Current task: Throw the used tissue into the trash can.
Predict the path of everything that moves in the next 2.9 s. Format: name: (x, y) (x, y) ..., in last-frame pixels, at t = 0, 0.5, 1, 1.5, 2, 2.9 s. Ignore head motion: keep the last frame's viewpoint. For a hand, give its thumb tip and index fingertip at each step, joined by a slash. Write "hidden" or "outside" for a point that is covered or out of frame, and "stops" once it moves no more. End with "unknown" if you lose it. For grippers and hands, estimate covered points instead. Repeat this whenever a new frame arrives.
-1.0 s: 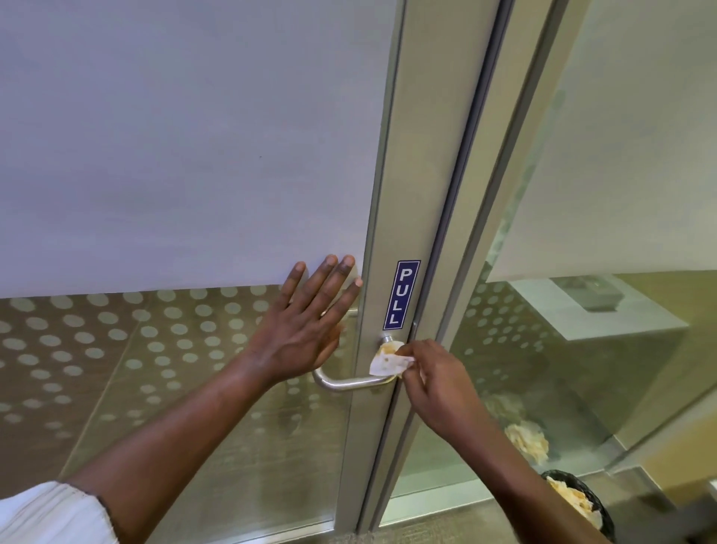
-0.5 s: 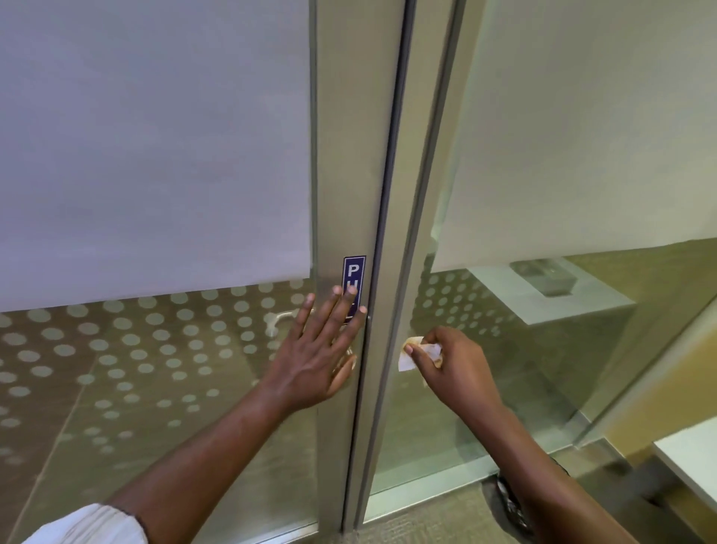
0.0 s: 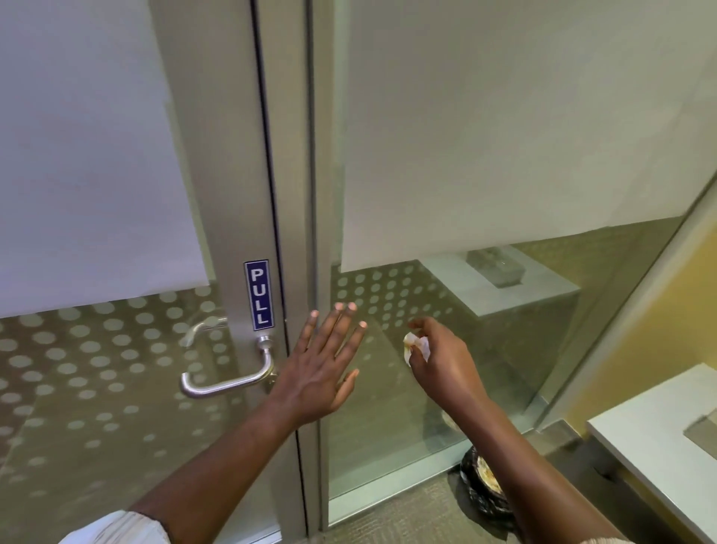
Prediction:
crumpled stained white tissue: (416, 347) (514, 355) (574, 357) (578, 358) (555, 388) (516, 458)
left hand: (353, 367)/(355, 318) (459, 366)/(452, 322) (526, 365)/(521, 328) (543, 368)/(538, 343) (528, 401)/(527, 377) (491, 476)/(492, 452)
right hand: (417, 344)/(412, 327) (516, 353)/(510, 348) (577, 346)/(571, 342) (587, 362)/(583, 358) (562, 391)/(557, 389) (505, 468)/(512, 455)

